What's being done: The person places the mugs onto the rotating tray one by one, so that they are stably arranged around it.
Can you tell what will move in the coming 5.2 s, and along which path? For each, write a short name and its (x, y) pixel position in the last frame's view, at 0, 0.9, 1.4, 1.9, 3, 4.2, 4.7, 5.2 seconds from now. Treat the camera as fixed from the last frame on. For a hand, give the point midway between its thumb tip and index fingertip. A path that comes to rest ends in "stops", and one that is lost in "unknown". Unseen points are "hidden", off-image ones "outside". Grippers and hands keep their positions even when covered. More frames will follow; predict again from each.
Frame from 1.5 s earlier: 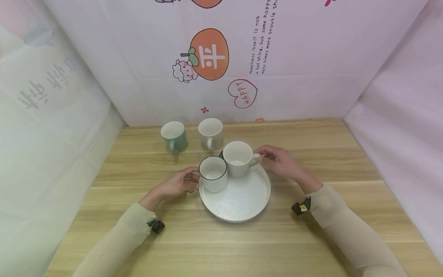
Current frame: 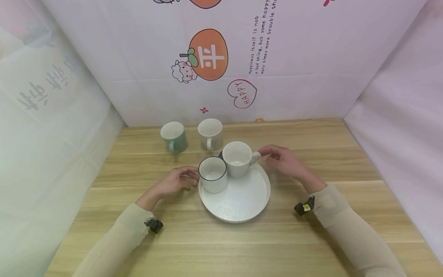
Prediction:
large white mug: (237, 158) (237, 159) (237, 159) (237, 159) (241, 160) (245, 162) stops
white mug with black rim: (213, 175) (213, 175) (213, 175) (213, 175) (215, 171) (218, 168) stops
left hand: (203, 177) (188, 164) (178, 155) (174, 151) (173, 148) stops
right hand: (266, 156) (269, 159) (269, 162) (267, 167) (269, 173) stops

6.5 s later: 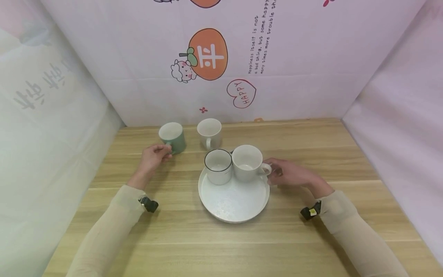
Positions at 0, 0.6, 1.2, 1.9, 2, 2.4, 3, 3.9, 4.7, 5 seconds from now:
green mug: (172, 138) (173, 139) (172, 140) (172, 142) (172, 142) (173, 144) (177, 144) (189, 148) (211, 160) (220, 166)
left hand: (174, 147) (173, 148) (172, 150) (171, 155) (171, 156) (171, 158) (173, 162) (180, 168) (199, 182) (209, 188)

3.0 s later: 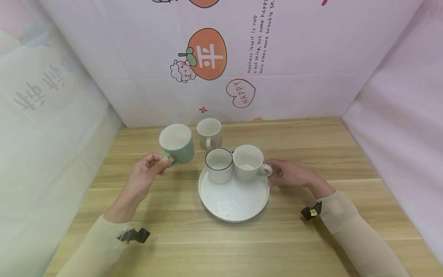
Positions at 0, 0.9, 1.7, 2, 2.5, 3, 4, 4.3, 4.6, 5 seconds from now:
green mug: (177, 144) (189, 148) (211, 159) (220, 165) (233, 173) (241, 181) (245, 187) stops
left hand: (173, 161) (180, 168) (200, 181) (209, 187) (220, 195) (228, 201) (233, 205) (232, 206) (232, 207) (231, 203)

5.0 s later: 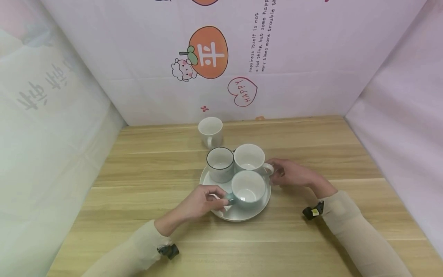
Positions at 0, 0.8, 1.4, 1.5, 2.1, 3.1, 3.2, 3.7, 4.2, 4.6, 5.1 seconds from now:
green mug: (248, 189) (251, 189) (256, 191) stops
left hand: (232, 202) (235, 208) (244, 214) (243, 214) (250, 217) (250, 212) (248, 210) (235, 200) (223, 189) (213, 180) (200, 168)

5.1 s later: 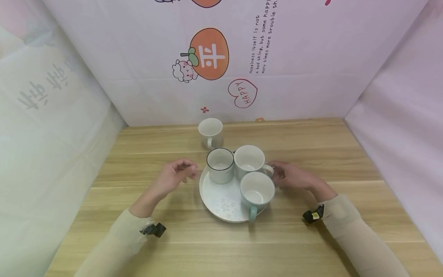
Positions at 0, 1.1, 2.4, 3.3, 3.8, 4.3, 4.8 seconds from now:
left hand: (201, 169) (200, 153) (214, 145) (204, 144) stops

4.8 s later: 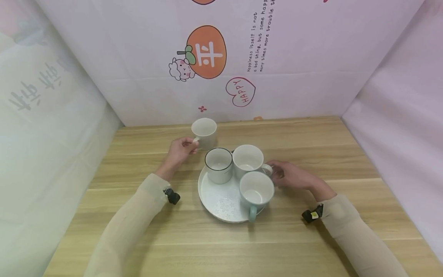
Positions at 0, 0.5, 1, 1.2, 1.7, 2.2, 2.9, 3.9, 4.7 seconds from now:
pale grey mug: (204, 133) (200, 135) (198, 137) (196, 137) (191, 139) (188, 141) (187, 146) (199, 164) (216, 178)
left hand: (202, 144) (197, 145) (193, 148) (191, 149) (185, 151) (180, 155) (175, 163) (182, 181) (196, 193)

